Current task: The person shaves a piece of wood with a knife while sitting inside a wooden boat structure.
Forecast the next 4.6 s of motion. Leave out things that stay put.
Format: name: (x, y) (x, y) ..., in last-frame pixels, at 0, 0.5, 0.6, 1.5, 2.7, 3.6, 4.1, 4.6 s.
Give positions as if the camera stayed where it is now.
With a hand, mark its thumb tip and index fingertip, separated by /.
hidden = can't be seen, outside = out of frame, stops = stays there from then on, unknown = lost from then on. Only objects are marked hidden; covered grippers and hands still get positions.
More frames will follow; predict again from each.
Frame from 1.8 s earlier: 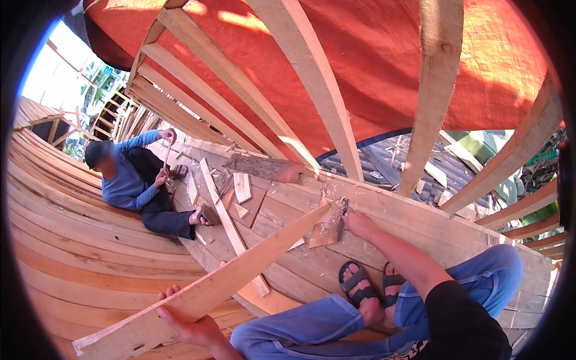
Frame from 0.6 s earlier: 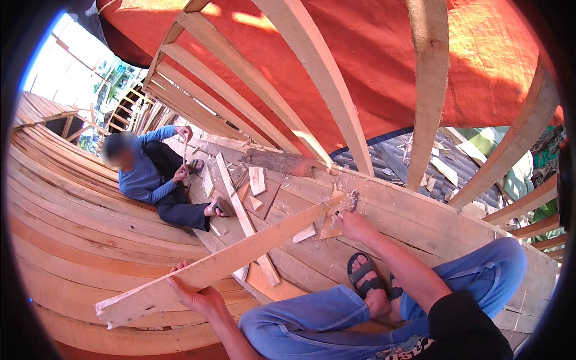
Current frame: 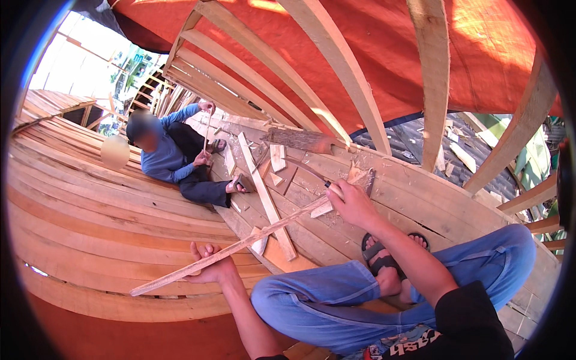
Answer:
long tapered wooden plank: (241, 245) (260, 241) (261, 239) (248, 229) (249, 231) stops
curved-blade knife: (315, 174) (366, 131) (363, 136) (353, 166) (333, 193) (336, 192) (354, 188) (358, 189)
left hand: (180, 271)/(192, 245) (188, 257)/(200, 257) (187, 258)/(200, 258) (175, 260)/(176, 244) (180, 257)/(190, 242) (179, 256)/(190, 241) (179, 259)/(190, 242) (181, 263)/(192, 245)
right hand: (331, 193)/(336, 189) (374, 147)/(378, 151) (373, 149)/(376, 154) (359, 167)/(359, 180) (344, 199)/(352, 203) (346, 199)/(355, 204) (359, 194)/(365, 199) (357, 194)/(363, 198)

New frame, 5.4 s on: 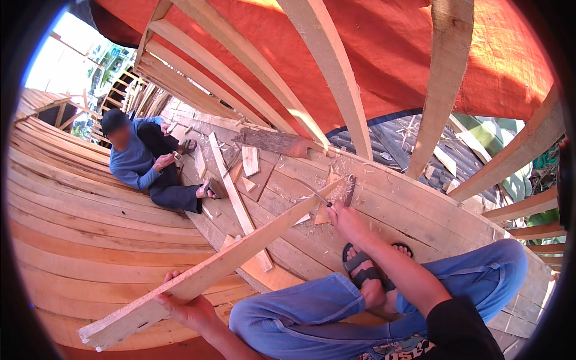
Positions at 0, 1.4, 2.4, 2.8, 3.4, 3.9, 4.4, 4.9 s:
curved-blade knife: (321, 198) (324, 198) (332, 195) (323, 194) (328, 190) (325, 200) (309, 209) (315, 204)
left hand: (153, 300)/(162, 276) (161, 304)/(167, 288) (162, 308)/(168, 291) (159, 306)/(165, 290) (158, 299)/(161, 285) (162, 301)/(167, 284) stops
right hand: (333, 207)/(340, 210) (335, 205)/(342, 208) (342, 199)/(348, 204) (334, 200)/(342, 206) (337, 194)/(344, 199) (331, 209)/(339, 214) (322, 217)/(331, 219) (317, 219)/(328, 223)

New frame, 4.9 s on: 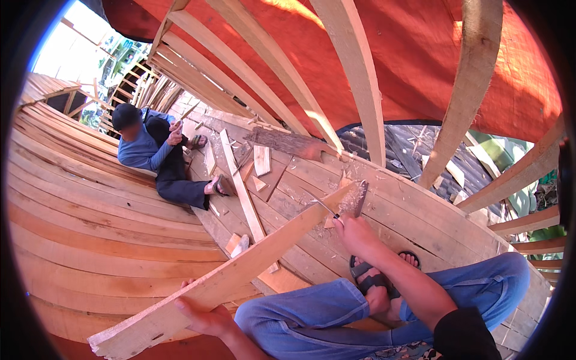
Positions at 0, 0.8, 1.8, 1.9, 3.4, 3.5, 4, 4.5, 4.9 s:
long tapered wooden plank: (239, 271) (242, 302) (272, 284) (273, 284) (276, 275) stops
curved-blade knife: (328, 210) (342, 227) (319, 237) (329, 229) (336, 224) (329, 230) (338, 221) (335, 223) (340, 220)
left hand: (173, 302)/(176, 284) (213, 320)/(209, 295) (200, 337)/(197, 311) (200, 337)/(197, 311) (202, 335)/(194, 311) (199, 336)/(194, 312) (212, 327)/(185, 328) (211, 329)/(186, 314) (213, 341)/(187, 323)
right hand: (331, 224)/(340, 229) (341, 248)/(351, 249) (335, 252)/(344, 251) (336, 251)/(346, 250) (342, 241)/(350, 242) (337, 247)/(345, 248) (344, 239)/(353, 242) stops

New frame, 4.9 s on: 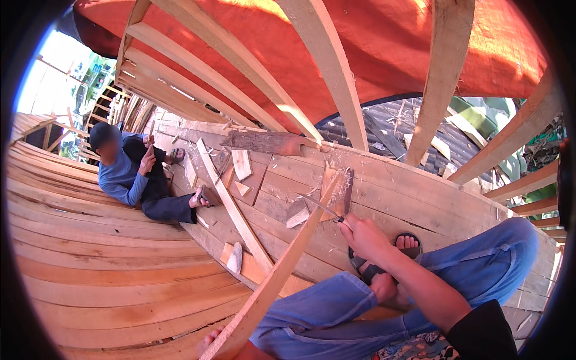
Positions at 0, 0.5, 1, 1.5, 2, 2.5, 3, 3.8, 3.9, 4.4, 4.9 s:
long tapered wooden plank: (275, 281) (240, 294) (143, 230) (166, 211) (186, 251) (257, 169) (300, 139) (307, 130) (308, 131) (307, 135) (304, 130)
curved-blade knife: (329, 212) (350, 197) (387, 182) (552, 189) (460, 178) (407, 156) (353, 138) (355, 123) stops
black wristwatch: hidden hidden hidden (338, 318) (338, 318) (338, 318) (338, 318) (348, 305) stops
left hand: outside/(192, 346) (186, 343)/(183, 312) (135, 225)/(134, 219) (155, 196)/(143, 201) (149, 236)/(137, 224) (293, 220)/(208, 202) (300, 292)/(286, 293) (353, 307)/(344, 302) (351, 306)/(344, 302) (343, 303)/(340, 302) (357, 306)/(345, 298)
right hand: (339, 228)/(348, 230) (356, 205)/(365, 213) (404, 211)/(401, 226) (551, 228)/(524, 227) (441, 216)/(441, 213) (314, 187)/(312, 155) (314, 165)/(341, 156) (322, 156)/(344, 149) stops

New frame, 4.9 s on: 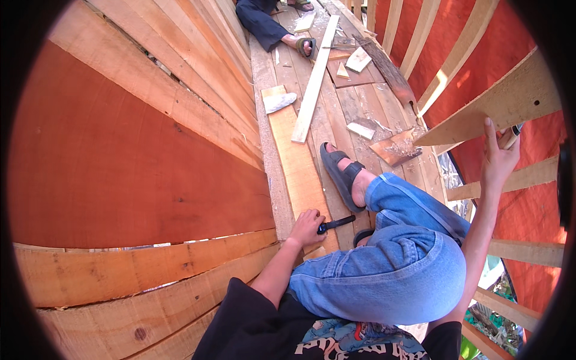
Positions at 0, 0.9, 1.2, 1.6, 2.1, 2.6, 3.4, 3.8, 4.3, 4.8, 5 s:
long tapered wooden plank: (497, 106) (508, 84) (503, 67) (488, 43) outside (366, 72) (422, 101) (422, 96) (404, 94) (381, 112) (370, 113)
curved-blade knife: (514, 132) (511, 119) (508, 111) (500, 95) (461, 77) (413, 85) (411, 169) (411, 167) (410, 176) (409, 150) (400, 146)
black wristwatch: (333, 225) (321, 220) (311, 223) (307, 222) (301, 220) hidden hidden hidden hidden hidden hidden
left hand: (324, 234)/(324, 219) (305, 219)/(310, 211) (299, 210)/(306, 208) (301, 213)/(309, 211) (328, 125)/(317, 99) (360, 31)/(299, 19) outside (391, 24)/(357, 44) (388, 34)/(299, 15) (333, 38)/(262, 35) (317, 45)/(250, 44)
right hand: (488, 119)/(497, 132) (482, 113)/(492, 121) (478, 108)/(491, 118) (466, 106)/(481, 117) (434, 99)/(450, 99) (401, 117)/(419, 112) (410, 178)/(405, 185) (411, 175)/(403, 180) (410, 188)/(401, 190) (406, 164)/(402, 169) (400, 162)/(396, 168)

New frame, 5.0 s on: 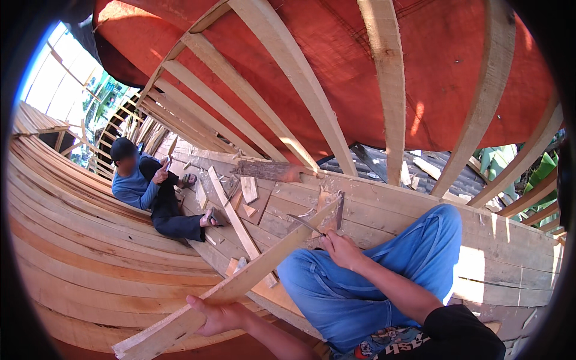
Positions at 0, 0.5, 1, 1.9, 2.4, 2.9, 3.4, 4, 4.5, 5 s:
long tapered wooden plank: (248, 277) (255, 280) (259, 272) (262, 266) (267, 261) stops
curved-blade knife: (313, 229) (320, 225) (338, 212) (335, 213) (344, 208) (344, 206) (349, 206) (341, 206) stops
left hand: (186, 298)/(174, 310) (191, 309)/(177, 320) (189, 300)/(176, 314) (185, 299)/(165, 322) (186, 297)/(168, 316) (184, 293)/(166, 313) (183, 293)/(164, 311) (184, 295)/(166, 308) (186, 297)/(166, 310) (180, 293)/(167, 305)
right hand: (324, 238)/(330, 240) (329, 233)/(335, 237) (341, 221)/(346, 224) (340, 215)/(344, 223) (347, 214)/(351, 220) (347, 211)/(351, 217) stops

